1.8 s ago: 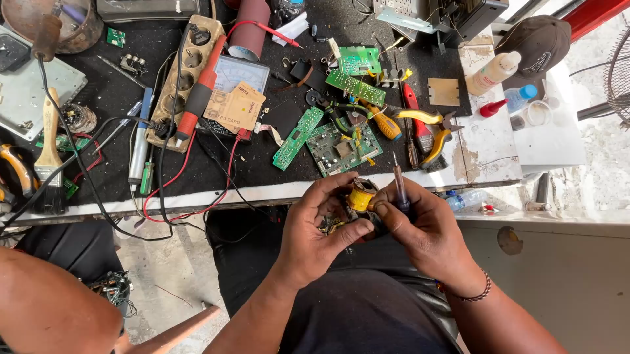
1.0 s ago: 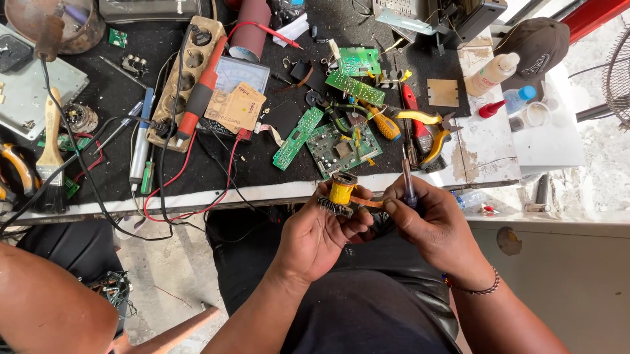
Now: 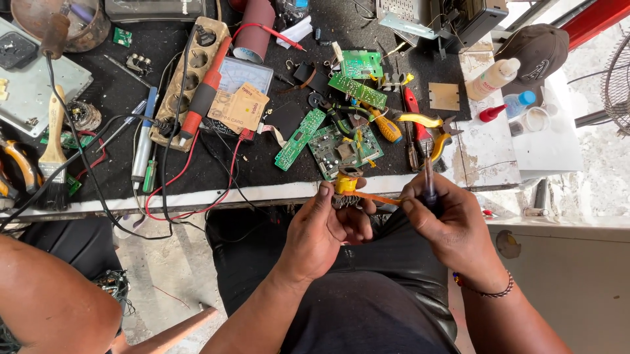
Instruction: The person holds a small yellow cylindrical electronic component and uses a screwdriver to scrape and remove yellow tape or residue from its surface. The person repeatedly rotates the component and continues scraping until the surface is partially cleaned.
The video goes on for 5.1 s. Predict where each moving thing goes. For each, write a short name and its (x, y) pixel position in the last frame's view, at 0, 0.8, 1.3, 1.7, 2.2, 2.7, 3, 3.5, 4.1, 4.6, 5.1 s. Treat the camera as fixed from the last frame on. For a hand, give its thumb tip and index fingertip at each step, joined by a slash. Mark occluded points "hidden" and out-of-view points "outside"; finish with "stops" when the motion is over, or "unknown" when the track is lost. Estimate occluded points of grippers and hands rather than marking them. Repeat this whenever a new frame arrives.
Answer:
small yellow-taped transformer: (345, 187) (335, 186) (351, 202) (355, 202) (352, 203) (350, 211) (342, 210) (349, 202) (366, 211) (354, 210) (353, 204)
small screwdriver with translucent dark handle: (429, 180) (409, 204) (380, 221) (381, 225) (384, 212) (390, 227) (394, 236) (400, 214) (400, 217) (390, 217) (381, 216)
left hand: (323, 186)/(363, 181) (309, 182)/(358, 182) (324, 187)/(362, 165) (331, 187)/(371, 176) (329, 194)/(367, 183) (331, 198)/(364, 192) (326, 206)/(351, 190) (336, 210)/(360, 180) (384, 237)/(373, 187) (382, 238)/(356, 194) (364, 221)/(363, 177)
right hand: (404, 198)/(404, 202) (411, 227)/(398, 193) (392, 235)/(377, 200) (388, 233)/(374, 203) (390, 235)/(360, 211) (413, 218)/(392, 179) (405, 254)/(378, 219) (400, 233)/(388, 191) (385, 221)/(384, 201) (415, 207)/(396, 174) (395, 230)/(373, 199)

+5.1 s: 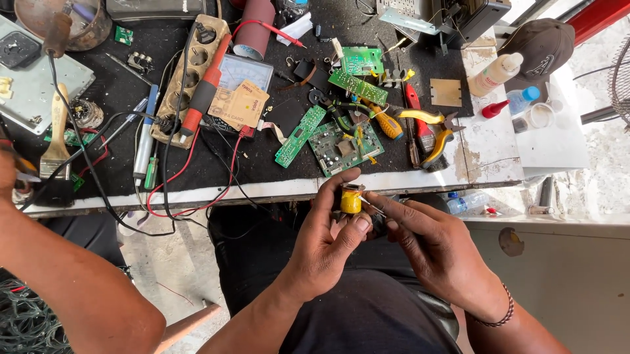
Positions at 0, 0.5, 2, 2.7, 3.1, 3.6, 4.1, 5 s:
small yellow-taped transformer: (351, 202) (348, 203) (348, 199) (347, 192) (346, 184) (341, 185) (342, 183) (337, 186)
small screwdriver with translucent dark handle: (380, 213) (375, 212) (383, 222) (374, 205) (369, 191) (367, 195) (365, 194) (361, 195)
left hand: (363, 218)/(362, 174) (363, 219)/(357, 183) (375, 213)/(357, 178) (380, 205)/(351, 178) (378, 186)/(351, 165) (373, 194)/(345, 166) (375, 195)/(347, 165) (366, 191)/(343, 176)
right hand: (394, 227)/(372, 196) (383, 224)/(366, 195) (383, 228)/(369, 218) (378, 216)/(366, 192) (376, 205)/(370, 182) (366, 202)/(353, 182) (372, 212)/(354, 183) (363, 215)/(352, 187)

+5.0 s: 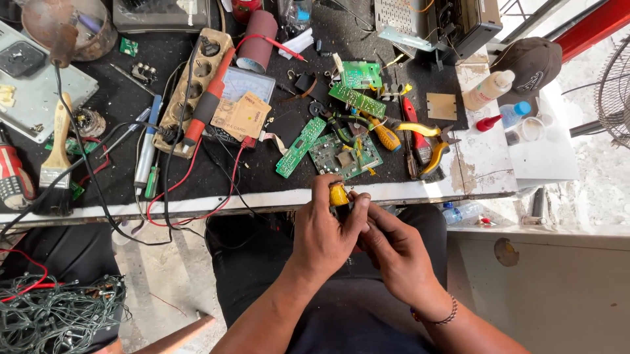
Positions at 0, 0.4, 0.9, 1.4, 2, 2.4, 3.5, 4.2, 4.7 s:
small yellow-taped transformer: (339, 196) (340, 200) (338, 206) (351, 226) (355, 229) (363, 219) (321, 177) (360, 205) (377, 209)
small screwdriver with translucent dark handle: (362, 205) (360, 205) (363, 211) (374, 218) (390, 229) (392, 184) (381, 231) (408, 206) (419, 199)
left hand: (367, 201)/(345, 186) (368, 208)/(347, 189) (360, 215)/(352, 200) (361, 237)/(378, 218) (374, 251)/(366, 203) (361, 231)/(355, 201) (326, 189)/(318, 165) (357, 216)/(353, 196) (351, 222)/(363, 191)
right hand: (365, 224)/(353, 197) (368, 225)/(356, 199) (365, 224)/(356, 202) (384, 215)/(386, 208) (379, 233)/(363, 217) (382, 203)/(378, 208) (392, 247)/(369, 238) (390, 227)/(388, 195) (393, 213)/(392, 204)

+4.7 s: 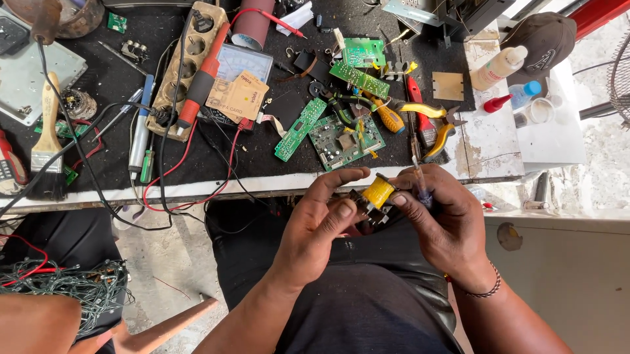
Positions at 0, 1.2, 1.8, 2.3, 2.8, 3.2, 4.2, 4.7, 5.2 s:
small yellow-taped transformer: (377, 194) (355, 197) (352, 196) (343, 193) (347, 190) (347, 193) (360, 212) (350, 210) (344, 208)
small screwdriver with translucent dark handle: (421, 183) (388, 224) (383, 223) (374, 222) (378, 220) (386, 212) (394, 231) (384, 231) (376, 235)
left hand: (350, 207)/(363, 175) (365, 215)/(356, 176) (364, 214)/(351, 176) (359, 214)/(344, 180) (362, 210)/(345, 176) (360, 215)/(345, 179) (365, 234)/(365, 191) (360, 231)/(364, 198) (355, 229)/(358, 202)
right hand: (394, 197)/(393, 188) (405, 241)/(376, 208) (400, 243)/(375, 208) (388, 242)/(367, 211) (393, 241)/(371, 209) (396, 232)/(380, 197) (418, 248)/(382, 217) (409, 244)/(373, 215) (388, 253)/(370, 219)

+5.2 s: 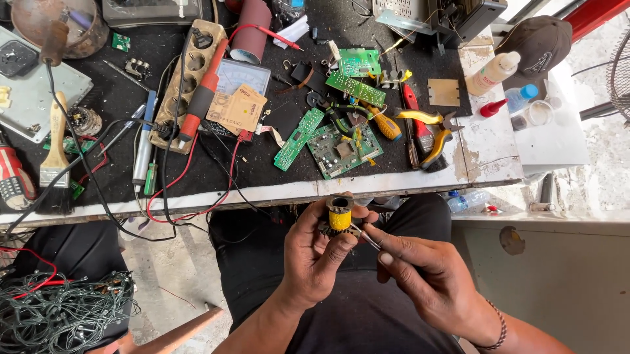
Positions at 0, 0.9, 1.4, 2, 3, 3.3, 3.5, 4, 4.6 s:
small yellow-taped transformer: (340, 216) (352, 210) (345, 212) (350, 222) (342, 209) (340, 213) (337, 213) stops
small screwdriver with translucent dark handle: (372, 242) (381, 214) (375, 211) (385, 223) (376, 212) (372, 219) (369, 221) stops
left hand: (351, 237)/(353, 209) (358, 233)/(363, 207) (359, 230)/(345, 199) (362, 241)/(357, 211) (354, 228)/(343, 211) (359, 229)/(333, 211) (349, 218)/(326, 212) (354, 224)/(329, 213) (353, 226)/(332, 210)
right hand: (385, 259)/(367, 226) (392, 230)/(384, 203) (400, 224)/(382, 204) (407, 235)/(381, 213) (396, 225)/(375, 203) (389, 230)/(366, 208) (386, 232)/(362, 210) (385, 236)/(359, 213) (380, 237)/(357, 216)

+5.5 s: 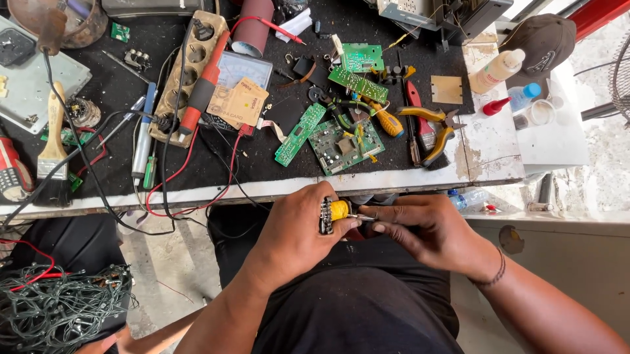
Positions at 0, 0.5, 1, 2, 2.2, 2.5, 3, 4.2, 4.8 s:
small yellow-taped transformer: (337, 210) (349, 226) (340, 200) (346, 208) (348, 212) (354, 213) (356, 200) (357, 194) (353, 179)
small screwdriver with translucent dark handle: (366, 218) (372, 229) (380, 209) (374, 210) (373, 215) (377, 215) (389, 239) hidden (409, 191)
left hand: (351, 220)/(335, 201) (377, 242)/(359, 226) (363, 204)/(338, 196) (357, 219)/(341, 202) (360, 224)/(342, 209) (370, 225)/(355, 210) (376, 229)/(365, 189) (356, 215)/(350, 177) (337, 198)/(339, 164)
right hand: (375, 224)/(354, 210) (382, 225)/(359, 212) (396, 225)/(381, 198) (388, 218)/(370, 201) (386, 223)/(369, 206) (389, 226)/(375, 206) (382, 212)/(373, 200) (374, 201)/(363, 202) (375, 184)/(374, 186)

